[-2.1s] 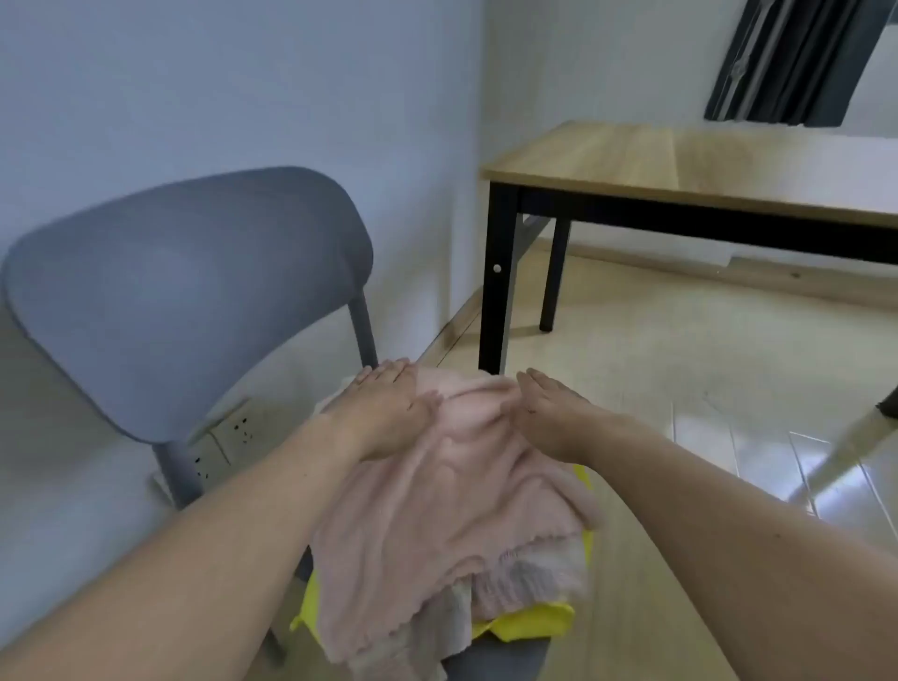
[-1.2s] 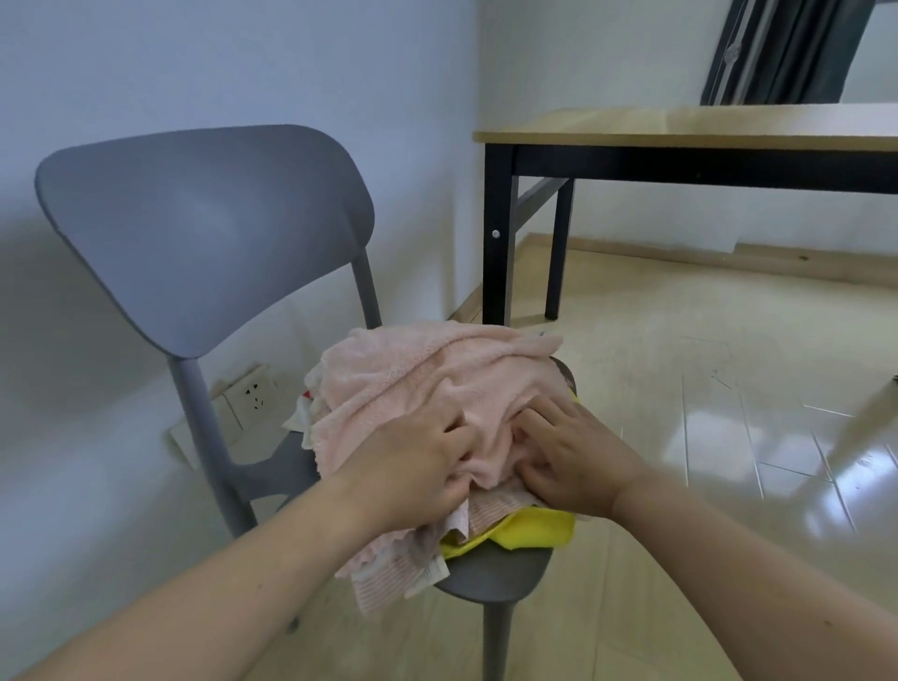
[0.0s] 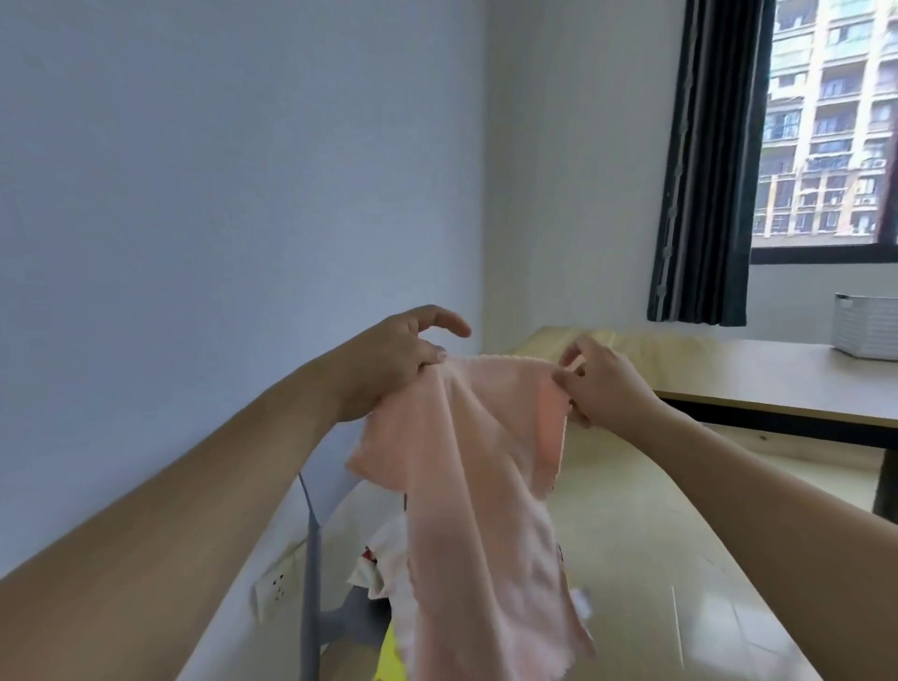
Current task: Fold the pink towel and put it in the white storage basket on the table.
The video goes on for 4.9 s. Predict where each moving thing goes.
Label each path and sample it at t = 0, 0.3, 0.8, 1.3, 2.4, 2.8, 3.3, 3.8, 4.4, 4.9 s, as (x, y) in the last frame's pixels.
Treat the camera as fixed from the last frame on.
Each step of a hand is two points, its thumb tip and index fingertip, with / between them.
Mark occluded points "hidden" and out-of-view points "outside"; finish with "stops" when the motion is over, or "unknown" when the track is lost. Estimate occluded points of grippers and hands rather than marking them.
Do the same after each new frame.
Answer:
plain pink towel: (477, 506) (493, 508) (431, 480) (474, 501) (477, 475) (482, 485) (498, 493) (476, 410) (482, 628) (472, 604)
left hand: (437, 354)/(472, 348) (418, 355)/(459, 347) (459, 309)/(437, 324) (440, 320)/(411, 340) (409, 283)/(396, 309) (424, 324)/(411, 315) (447, 371)/(430, 377) (449, 369)/(437, 378) (442, 580)/(437, 581) (438, 539)/(427, 542)
right hand: (558, 368)/(559, 370) (572, 384)/(544, 398) (452, 383)/(522, 412) (518, 356)/(533, 369) (551, 323)/(575, 330) (561, 324)/(550, 334) (545, 346)/(529, 352) (541, 364)/(525, 359) (535, 571)/(531, 579) (508, 528)/(499, 526)

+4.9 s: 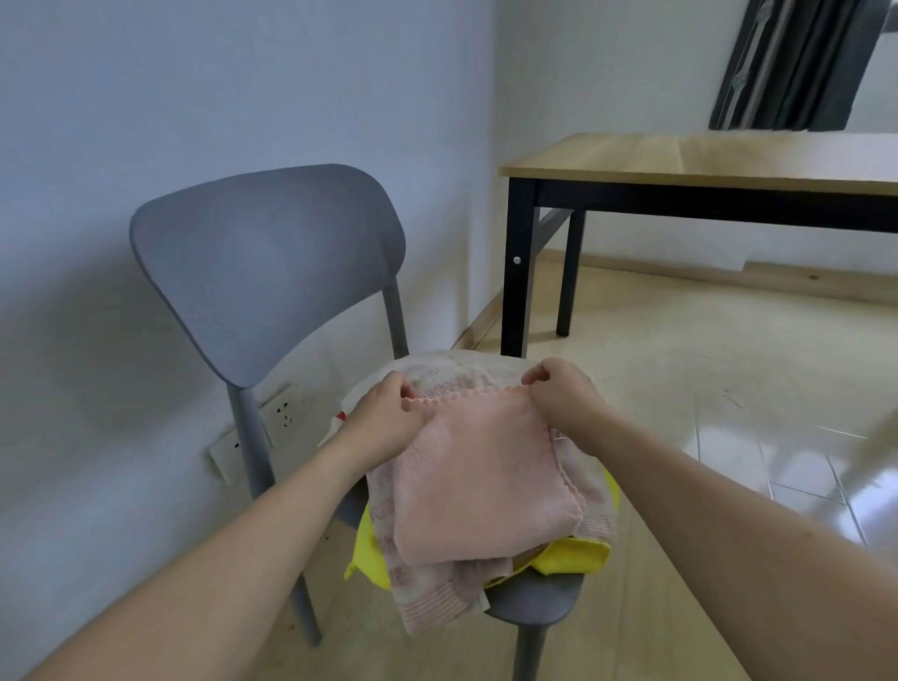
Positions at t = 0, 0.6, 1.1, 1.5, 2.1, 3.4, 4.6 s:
plain pink towel: (481, 475) (480, 334) (491, 503) (485, 473) (493, 442) outside outside
left hand: (433, 398)/(417, 402) (442, 310)/(411, 308) (442, 546)/(443, 536) (431, 436)/(417, 449) (433, 407)/(427, 420) outside outside
right hand: (535, 382)/(521, 378) (561, 299)/(556, 298) (574, 528)/(551, 520) (543, 433)/(547, 447) (550, 403)/(541, 404) outside outside

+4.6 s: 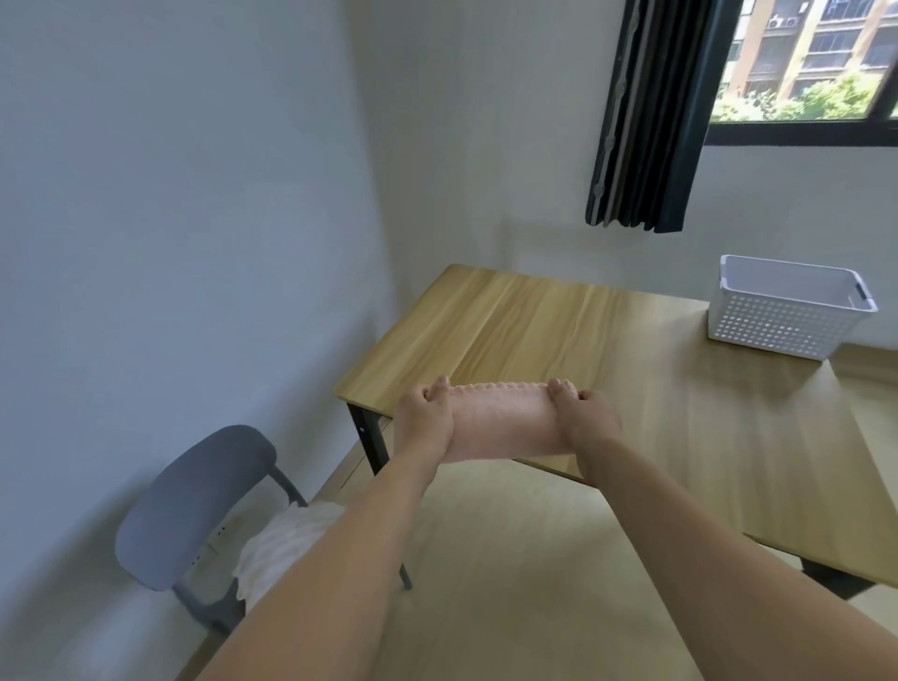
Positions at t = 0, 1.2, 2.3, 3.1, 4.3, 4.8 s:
plain pink towel: (502, 421) (891, 329) outside (836, 281) (808, 316) (819, 305)
left hand: (440, 373)/(445, 389) (783, 336)/(774, 337) (897, 240)/(882, 252) (799, 307)/(797, 313) (787, 338)/(760, 343) (785, 329)/(782, 331)
right hand: (558, 381)/(556, 397) (853, 306)/(834, 318) (895, 206)/(870, 209) (791, 280)/(776, 285) (783, 314)/(765, 318) (776, 307)/(759, 311)

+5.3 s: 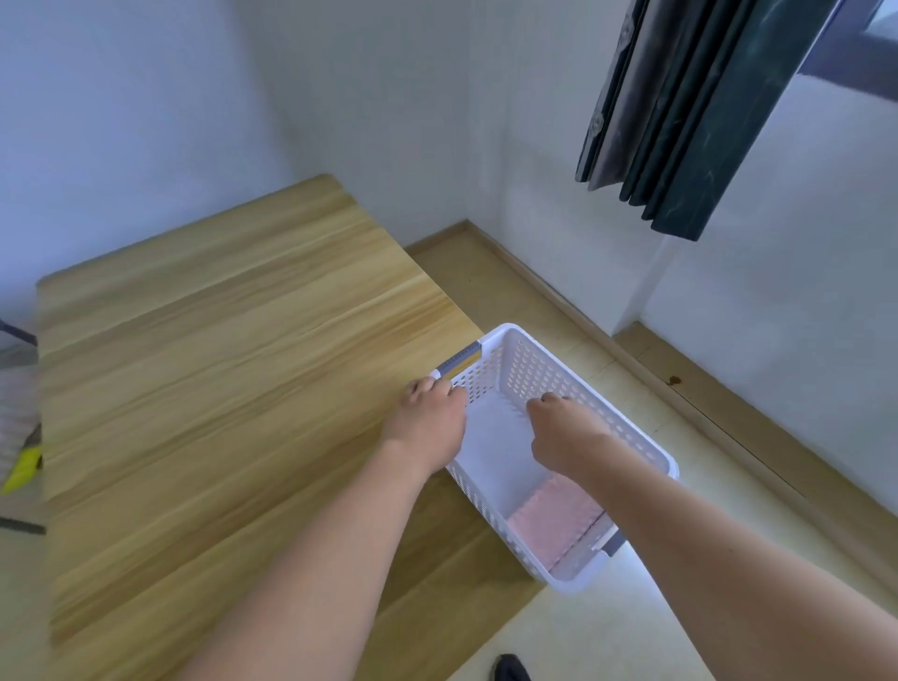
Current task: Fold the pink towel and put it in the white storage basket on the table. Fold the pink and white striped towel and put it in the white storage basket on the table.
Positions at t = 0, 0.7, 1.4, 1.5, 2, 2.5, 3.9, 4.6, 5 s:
left hand: (458, 406)/(458, 394) (109, 479)/(126, 429) outside outside outside outside outside outside outside
right hand: (551, 427)/(538, 416) (243, 547)/(268, 488) outside outside outside outside outside outside outside

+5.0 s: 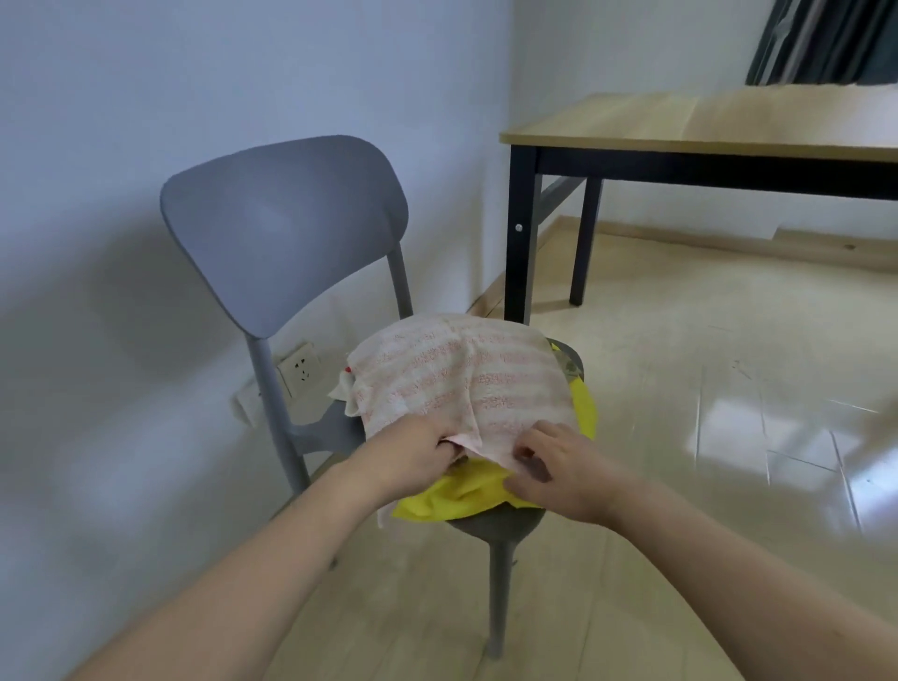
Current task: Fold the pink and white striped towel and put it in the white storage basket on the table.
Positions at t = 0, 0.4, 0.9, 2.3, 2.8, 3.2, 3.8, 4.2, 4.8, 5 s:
pink and white striped towel: (456, 386) (433, 286) (339, 188) (393, 253) (487, 262) (506, 271) (618, 277) (521, 329) (477, 247) (484, 137)
left hand: (455, 440)/(463, 450) (351, 259)/(373, 263) outside unknown
right hand: (508, 472)/(517, 457) (542, 260)/(520, 269) outside unknown

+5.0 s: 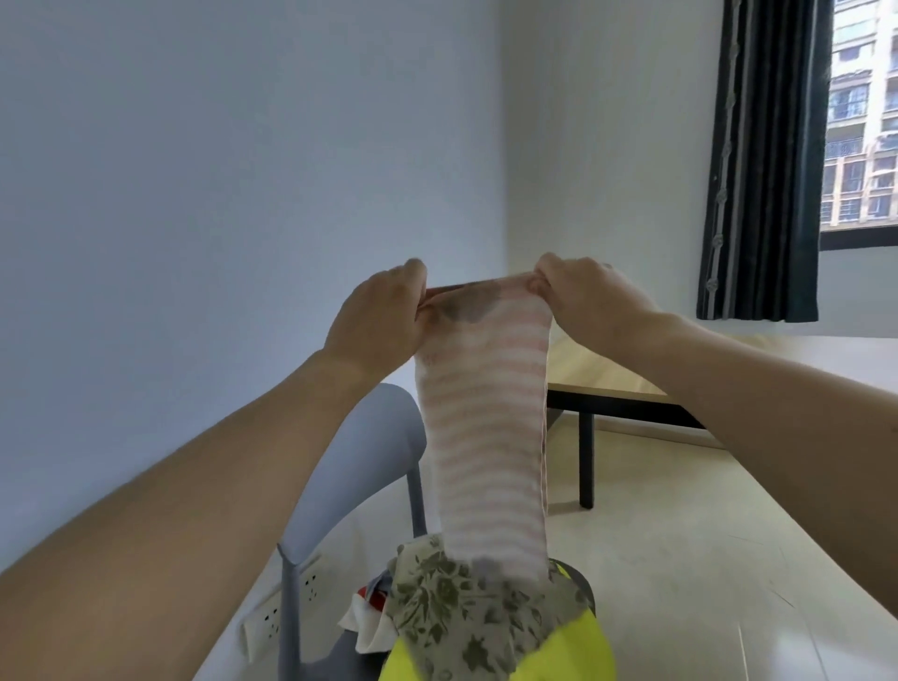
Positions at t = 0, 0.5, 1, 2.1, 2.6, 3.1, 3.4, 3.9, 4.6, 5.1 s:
pink and white striped towel: (487, 428) outside outside outside (485, 593) outside outside outside (495, 671) (531, 631)
left hand: (424, 296)/(412, 301) outside outside (442, 576)/(443, 569) (435, 518)/(433, 533) outside outside (448, 633)/(446, 655) (448, 624)/(448, 611) (483, 569)/(483, 578)
right hand: (534, 273)/(545, 289) (589, 647)/outside outside (509, 566)/(506, 558) (518, 512)/(524, 522) outside outside (533, 636)/(540, 649) (532, 629)/(536, 626) (562, 568)/(555, 604)

